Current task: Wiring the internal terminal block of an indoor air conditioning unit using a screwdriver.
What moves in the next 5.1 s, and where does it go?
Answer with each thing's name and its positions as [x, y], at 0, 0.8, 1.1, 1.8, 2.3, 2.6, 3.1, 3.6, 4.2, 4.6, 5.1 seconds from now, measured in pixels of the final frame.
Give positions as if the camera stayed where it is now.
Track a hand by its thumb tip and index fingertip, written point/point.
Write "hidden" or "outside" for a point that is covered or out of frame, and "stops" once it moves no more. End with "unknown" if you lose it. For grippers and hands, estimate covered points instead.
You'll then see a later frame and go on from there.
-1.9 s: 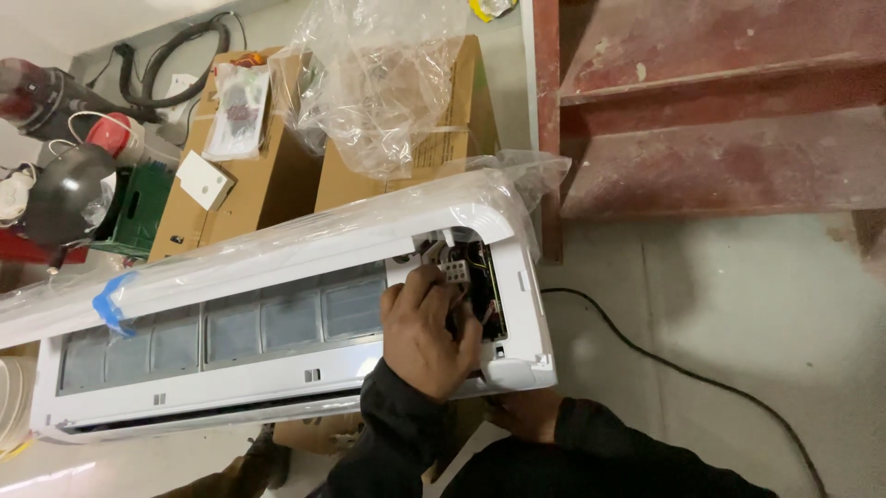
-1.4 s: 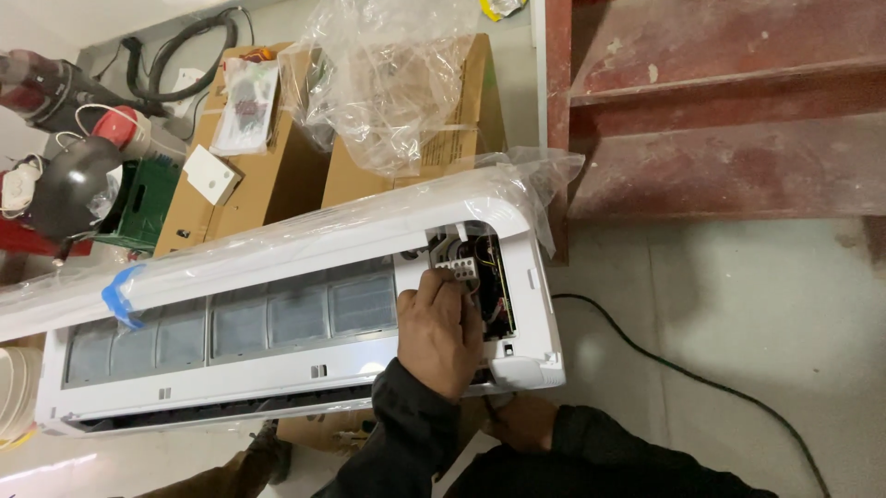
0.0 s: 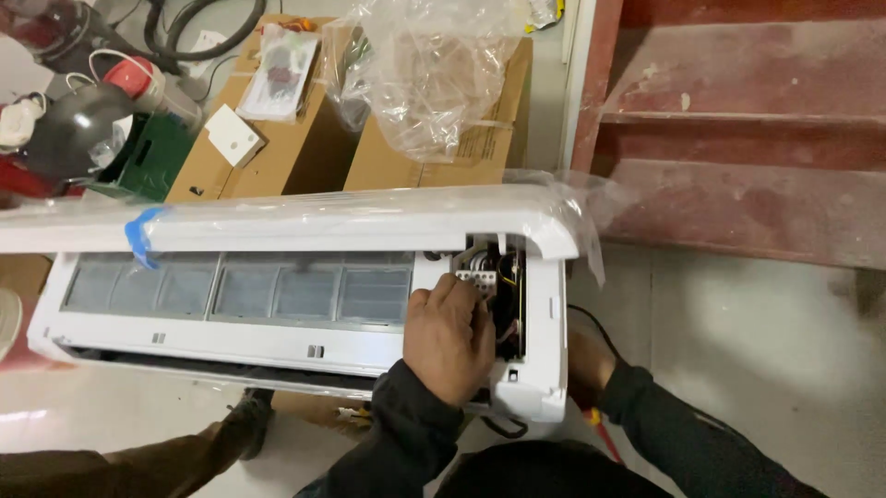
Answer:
white indoor air conditioner unit: [305, 293] [283, 305] [280, 302] [273, 307] [272, 305] [274, 304] [268, 308] [269, 307] [279, 310] [276, 308] [275, 298]
red and yellow screwdriver: [598, 423] hidden hidden hidden hidden hidden hidden hidden hidden hidden [490, 348]
white wire terminal block: [478, 282] [461, 314] [463, 313] [462, 313] [462, 309] [459, 310] [458, 314] [460, 311] [470, 312] [472, 307] hidden
left hand: [479, 312]/[477, 302] [475, 356]/[466, 349] [479, 356]/[467, 350] [472, 352]/[466, 343] [463, 350]/[463, 342] [470, 351]/[465, 343] [469, 348]/[465, 343] [465, 348]/[466, 341] [472, 350]/[474, 339] [472, 340]/[471, 330] [477, 339]/[479, 327]
right hand: [534, 343]/[519, 322] [573, 261]/[562, 238] [586, 273]/[573, 246] [549, 282]/[542, 237] [534, 277]/[533, 240] [536, 279]/[536, 235] [542, 278]/[541, 231] [533, 278]/[536, 236] [530, 283]/[524, 243] [552, 305]/[566, 290] [447, 333]/[423, 338]

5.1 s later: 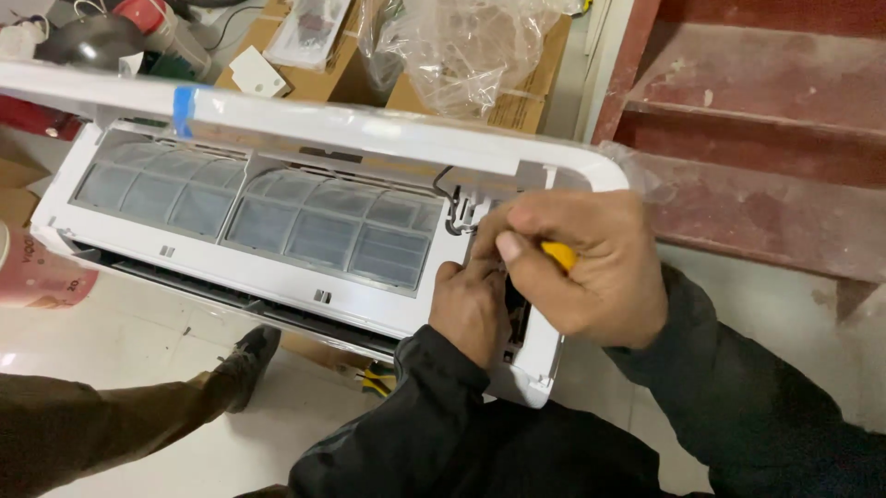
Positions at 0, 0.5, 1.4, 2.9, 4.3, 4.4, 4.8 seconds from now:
white indoor air conditioner unit: [312, 232] [323, 231] [323, 228] [326, 230] [297, 235] stops
red and yellow screwdriver: [554, 255] [530, 186] [528, 192] hidden [502, 251] [485, 259] [479, 263]
right hand: [513, 240]/[490, 244] [495, 171]/[486, 132] [484, 183]/[502, 127] [514, 274]/[489, 244] [498, 280]/[498, 224] [488, 290]/[468, 241] [485, 295]/[463, 244]

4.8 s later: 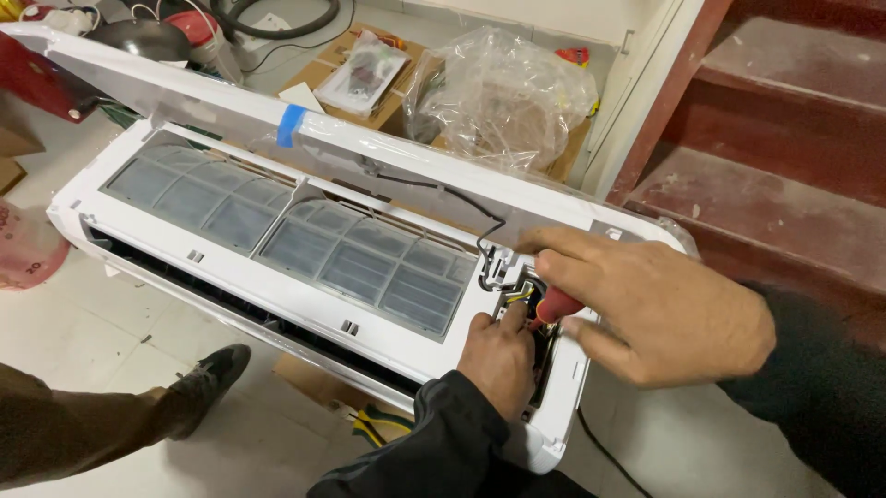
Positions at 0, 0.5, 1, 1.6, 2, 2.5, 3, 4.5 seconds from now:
right hand: [555, 334]/[543, 285] [552, 334]/[556, 308] [550, 325]/[558, 285] [570, 332]/[555, 286] [566, 341]/[550, 299] [561, 327]/[552, 295] [556, 332]/[562, 303] [560, 331]/[564, 305]

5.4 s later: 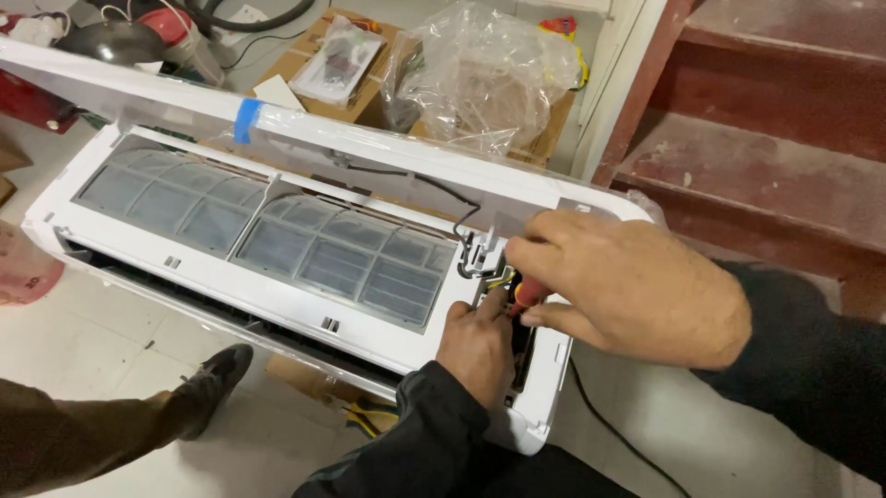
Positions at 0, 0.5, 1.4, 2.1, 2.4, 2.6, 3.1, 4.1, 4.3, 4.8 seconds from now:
white indoor air conditioner unit: [314, 250] [315, 251] [331, 246] [332, 248] [325, 250] [319, 254] [314, 272] [301, 266] [300, 268] [303, 274]
red and yellow screwdriver: [529, 292] [525, 294] [547, 295] [548, 283] [546, 274] [542, 288] [546, 261] [552, 279] [553, 288] [554, 278]
left hand: [509, 341]/[510, 330] [512, 343]/[512, 327] [510, 341]/[512, 327] [513, 351]/[512, 336] [512, 352]/[511, 335] [513, 350]/[512, 331] [508, 338]/[512, 326] [503, 317]/[503, 314] stops
right hand: [529, 315]/[524, 267] [529, 317]/[519, 270] [553, 315]/[538, 276] [540, 307]/[555, 267] [530, 288]/[546, 254] [541, 312]/[551, 259] [522, 262]/[579, 225] [527, 288]/[581, 238] [545, 307]/[574, 260] [521, 291]/[584, 246]

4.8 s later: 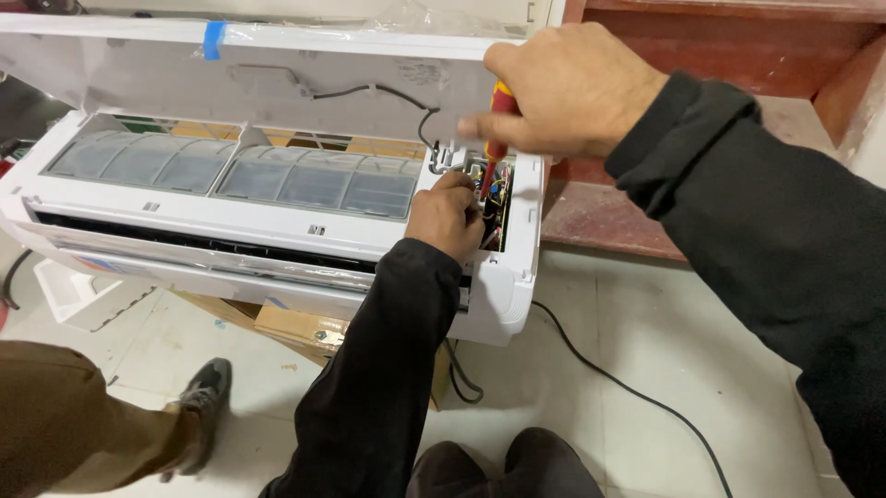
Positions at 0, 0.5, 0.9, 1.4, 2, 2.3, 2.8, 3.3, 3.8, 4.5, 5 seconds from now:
white indoor air conditioner unit: [284, 183] [286, 176] [295, 157] [297, 158] [298, 162] [299, 163] [301, 161] [301, 163] [303, 167] [306, 162] [311, 152]
red and yellow screwdriver: [500, 113] [499, 101] [497, 99] [491, 112] [498, 125] [496, 132] [497, 109] [497, 131] [492, 118] [491, 132] [698, 179]
left hand: [472, 214]/[471, 210] [473, 218]/[471, 212] [480, 223]/[478, 214] [483, 225]/[478, 215] [487, 231]/[485, 219] [489, 237]/[480, 224] [491, 238]/[482, 220] [485, 235]/[487, 217] [489, 226]/[486, 216] [482, 229]/[486, 212] [481, 224]/[481, 213]
right hand: [475, 128]/[519, 82] [483, 104]/[501, 64] [495, 112]/[505, 78] [493, 130]/[501, 96] [503, 141]/[487, 103] [502, 144]/[505, 118] [511, 128]/[495, 87] [493, 156]/[491, 113] [495, 132]/[493, 103] [496, 142]/[499, 119] [661, 198]/[648, 176]

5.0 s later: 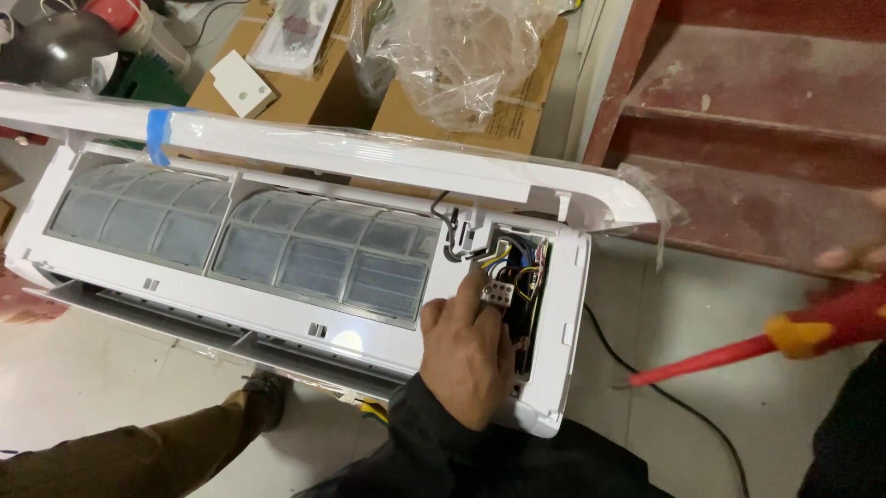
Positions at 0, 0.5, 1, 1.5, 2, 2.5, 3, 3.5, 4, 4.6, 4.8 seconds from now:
white indoor air conditioner unit: [298, 260] [320, 271] [315, 267] [307, 259] [309, 259] [308, 257] [303, 263] [304, 263] [311, 259] [338, 258] [342, 261]
red and yellow screwdriver: [803, 332] hidden hidden hidden hidden hidden hidden hidden hidden [625, 356] [706, 310]
white wire terminal block: [497, 292] [497, 298] [499, 296] [505, 298] [502, 286] [507, 270] [501, 271] [495, 276] [502, 273] [507, 279] hidden
left hand: [502, 334]/[503, 319] [496, 331]/[491, 326] [492, 318]/[494, 310] [504, 316]/[493, 313] [511, 323]/[501, 313] [508, 309]/[505, 299] [503, 303]/[497, 298] [502, 314]/[492, 304] [499, 300]/[499, 299] [509, 316]/[508, 312] [517, 322]/[516, 305]
right hand: [741, 342]/[729, 299] [552, 403]/[546, 383] [479, 428]/[483, 412] [484, 417]/[490, 402] [511, 404]/[517, 391] [519, 417]/[524, 404] [523, 426]/[527, 411] [528, 425]/[532, 409] [526, 381]/[529, 367] [587, 348]/[594, 327] [532, 304]/[525, 274]

